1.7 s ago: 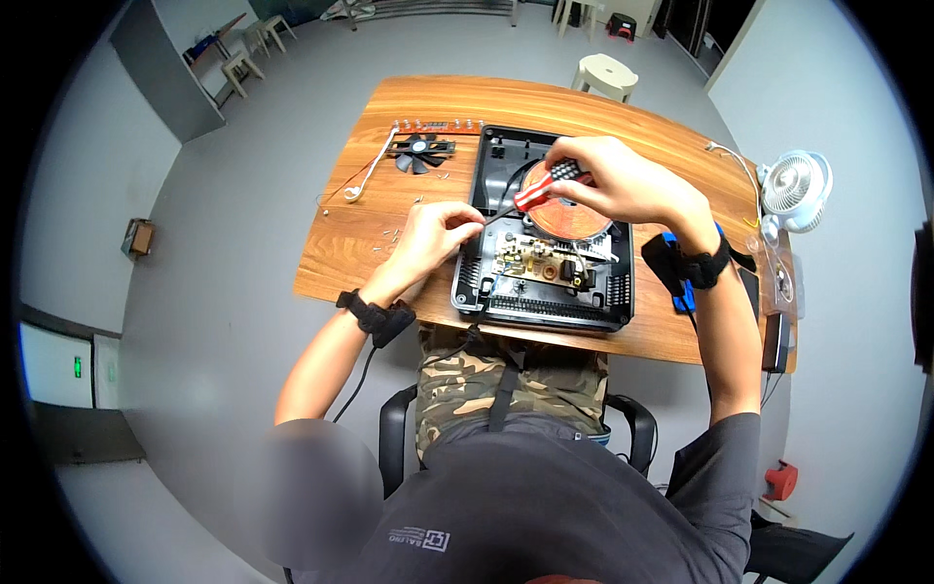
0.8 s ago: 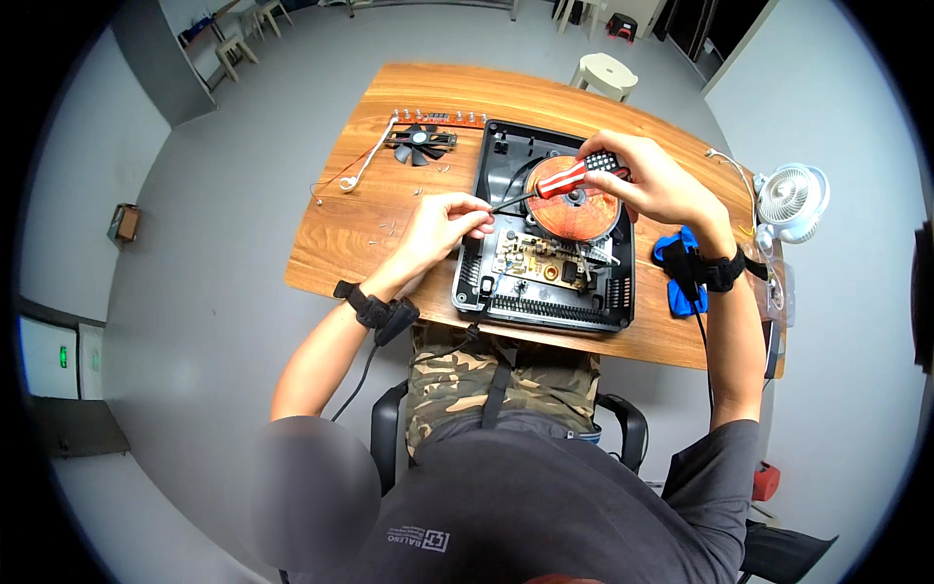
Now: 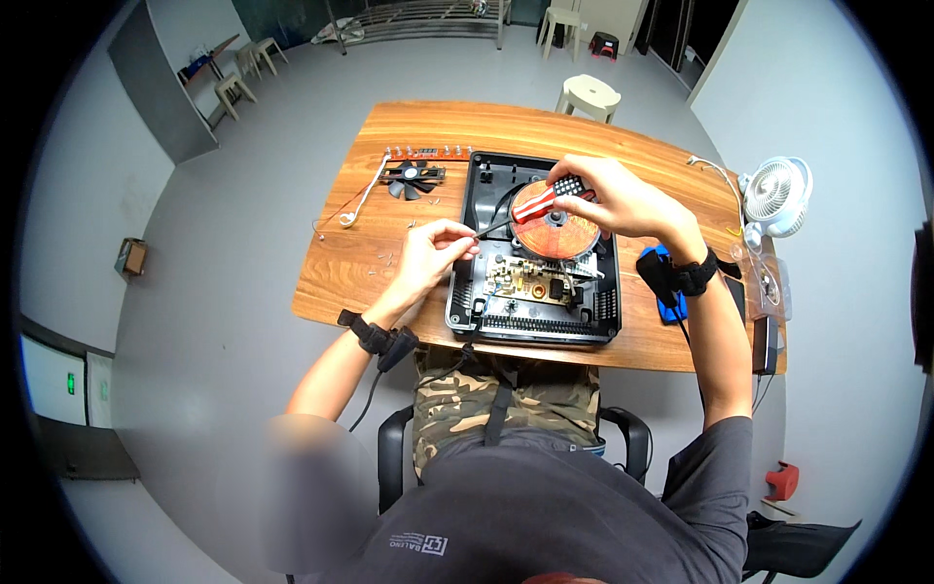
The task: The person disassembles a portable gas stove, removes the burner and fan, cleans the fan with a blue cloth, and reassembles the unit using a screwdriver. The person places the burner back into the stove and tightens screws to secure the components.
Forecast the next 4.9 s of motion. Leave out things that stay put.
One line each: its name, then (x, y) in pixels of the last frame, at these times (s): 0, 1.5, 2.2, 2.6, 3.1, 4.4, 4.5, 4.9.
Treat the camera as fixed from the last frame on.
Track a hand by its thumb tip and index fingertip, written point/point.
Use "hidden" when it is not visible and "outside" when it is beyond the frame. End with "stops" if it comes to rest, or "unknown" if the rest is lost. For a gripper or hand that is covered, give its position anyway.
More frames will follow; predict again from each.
screwdriver with stars-and-stripes handle: (531, 209) (509, 255) (494, 261) (481, 273) (489, 268) (490, 247) stops
small metal screw: (476, 237) (480, 287) (471, 289) hidden hidden hidden hidden hidden
left hand: (468, 239)/(472, 234) (481, 296)/(492, 259) (485, 297)/(494, 260) (484, 295)/(493, 262) (484, 298)/(491, 264) (506, 269)/(497, 240) (503, 271)/(498, 241) (500, 269)/(490, 248)
right hand: (556, 205)/(555, 182) (529, 252)/(527, 231) (506, 259)/(512, 236) (480, 252)/(498, 229) (477, 239)/(508, 236) (488, 248)/(493, 221) stops

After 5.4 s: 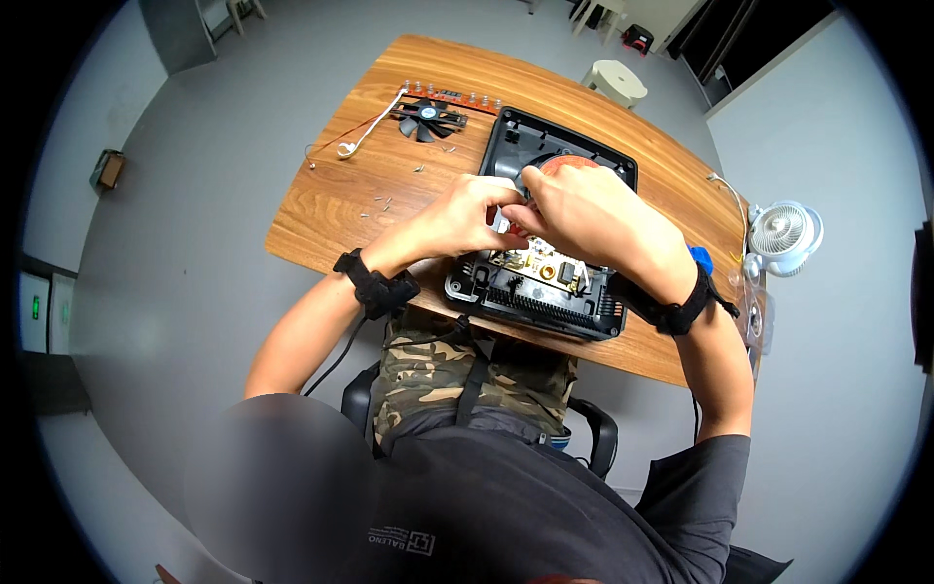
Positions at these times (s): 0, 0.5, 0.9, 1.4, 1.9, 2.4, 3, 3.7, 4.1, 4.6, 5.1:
screwdriver with stars-and-stripes handle: (515, 226) (516, 226) (520, 223) (520, 213) (525, 210) (530, 207) (525, 219) (597, 220) (651, 239) (654, 269) (655, 270)
left hand: (521, 246)/(520, 218) (521, 248)/(519, 216) (514, 250)/(507, 226) (511, 250)/(506, 227) (510, 249)/(505, 218) (507, 243)/(506, 219) (498, 244)/(497, 222) (542, 212)/(554, 199) (577, 230)/(614, 210) (610, 310)/(621, 274) (599, 242)/(607, 228)
right hand: (519, 214)/(543, 196) (509, 205)/(537, 186) (514, 219)/(531, 198) (516, 226)/(527, 204) (501, 214)/(518, 199) (510, 221)/(529, 201) (506, 219)/(523, 201) (568, 229)/(587, 215) (606, 245)/(610, 239) (621, 268)/(629, 274) (623, 266)/(638, 280)

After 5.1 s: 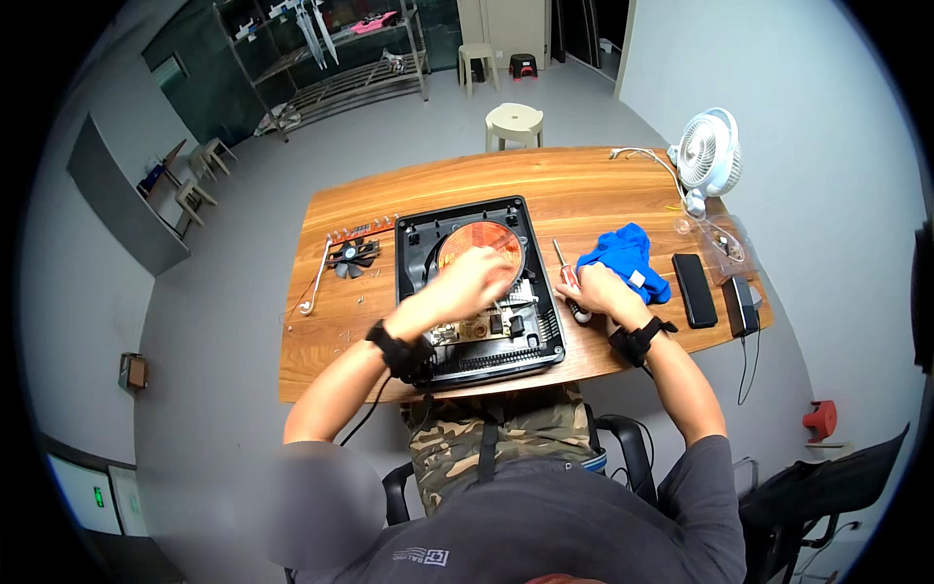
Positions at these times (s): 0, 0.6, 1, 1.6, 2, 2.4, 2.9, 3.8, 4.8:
round copper burner coil: (480, 255) (480, 257) (482, 257) (475, 274) (474, 300) stops
left hand: (505, 285)/(510, 268) (443, 279)/(433, 271) (449, 278)/(438, 270) (436, 287)/(440, 303) (441, 317)/(431, 339) (441, 319)/(428, 341) (439, 323)/(423, 345) (439, 328)/(424, 348) (428, 315)/(423, 332)
right hand: (559, 287)/(584, 289) (509, 242)/(517, 230) (512, 242)/(517, 227) (510, 247)/(509, 248) (503, 266)/(501, 260) (512, 268)/(497, 257) (522, 278)/(507, 260) (516, 276)/(512, 273) (532, 263)/(524, 247)

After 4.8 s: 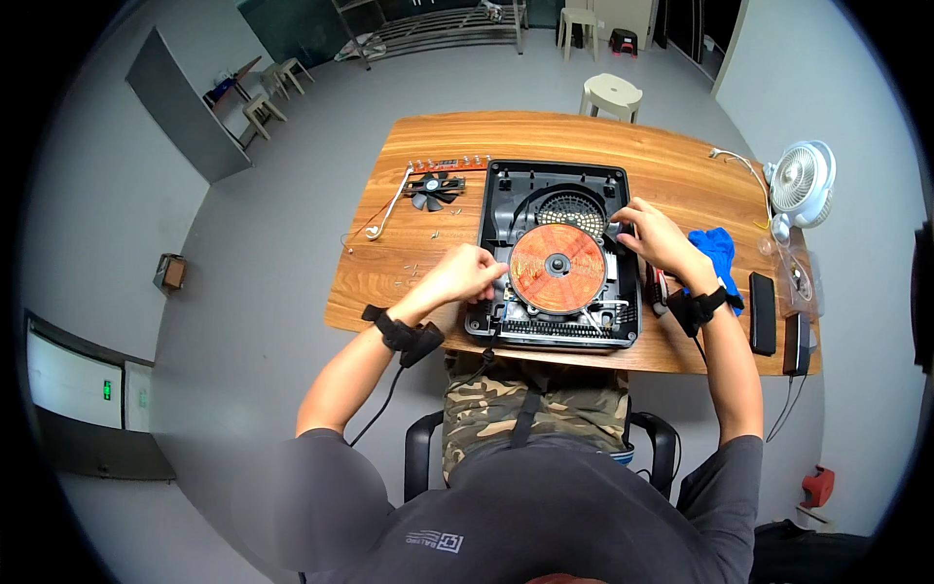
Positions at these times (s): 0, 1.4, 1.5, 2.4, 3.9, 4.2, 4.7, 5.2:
screwdriver with stars-and-stripes handle: (654, 277) (653, 212) (636, 202) (574, 245) (580, 235) (588, 236) (587, 240) (608, 245)
small metal screw: hidden (456, 212) (476, 216) (513, 235) (512, 237) (518, 246) (517, 256) (552, 273)
left hand: (506, 266)/(495, 283) (455, 220)/(451, 212) (475, 221)/(474, 213) (504, 237)/(509, 232) (507, 240)/(512, 234) (515, 251)/(521, 244) (519, 263)/(528, 242) (525, 319)/(539, 254)
right hand: (622, 239)/(617, 222) (648, 218)/(649, 202) (631, 210)/(632, 193) (578, 255)/(578, 236) (594, 246)/(598, 230) (600, 241)/(604, 223) (599, 243)/(609, 224) (624, 241)/(630, 218)

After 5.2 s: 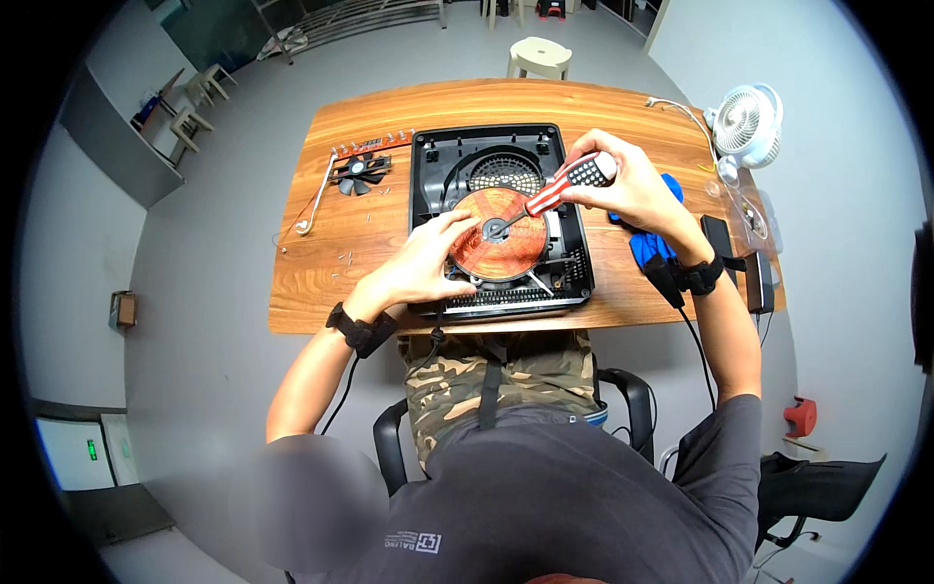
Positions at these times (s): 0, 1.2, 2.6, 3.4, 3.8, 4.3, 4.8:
screwdriver with stars-and-stripes handle: (546, 199) (499, 230) hidden (442, 236) (440, 236) stops
small metal screw: (490, 238) (472, 278) hidden hidden hidden hidden hidden
left hand: (471, 291)/(476, 221) (475, 290)/(478, 225) (475, 263)/(464, 243) (465, 256)/(458, 225) (473, 254)/(464, 226) (473, 255)/(466, 228) (467, 256)/(456, 228)
right hand: (564, 194)/(568, 170) (498, 247)/(493, 208) (442, 231)/(460, 214) (439, 242)/(456, 204) (443, 229)/(467, 204) (443, 228)/(480, 214) (437, 244)/(445, 211)

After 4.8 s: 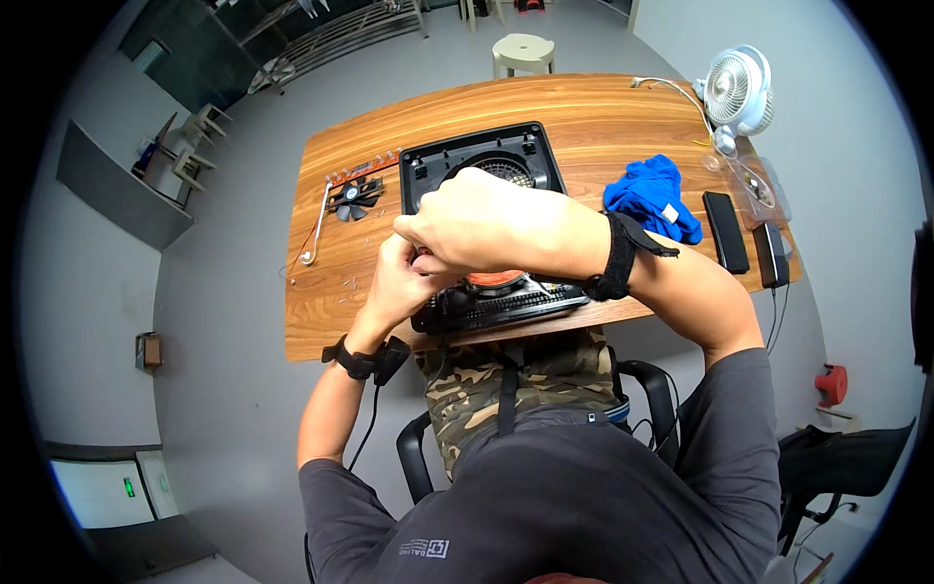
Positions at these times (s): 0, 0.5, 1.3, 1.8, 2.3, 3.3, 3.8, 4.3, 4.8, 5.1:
screwdriver with stars-and-stripes handle: (422, 254) (436, 252) (425, 256) (421, 251) (427, 250) (430, 253) (430, 254) (431, 245) (415, 218) (438, 178)
left hand: (460, 269)/(447, 242) (461, 273)/(446, 248) (455, 275)/(447, 244) (457, 278)/(443, 243) (450, 276)/(444, 237) (458, 276)/(450, 241) (453, 275)/(448, 253) (459, 277)/(451, 250) (428, 236)/(418, 208) (358, 240)/(354, 232)
right hand: (423, 264)/(427, 230) (445, 259)/(436, 232) (430, 272)/(431, 241) (425, 263)/(425, 234) (434, 262)/(447, 240) (437, 255)/(436, 229) (429, 263)/(431, 233) (430, 255)/(450, 224) (412, 247)/(417, 204) (424, 212)/(434, 172)

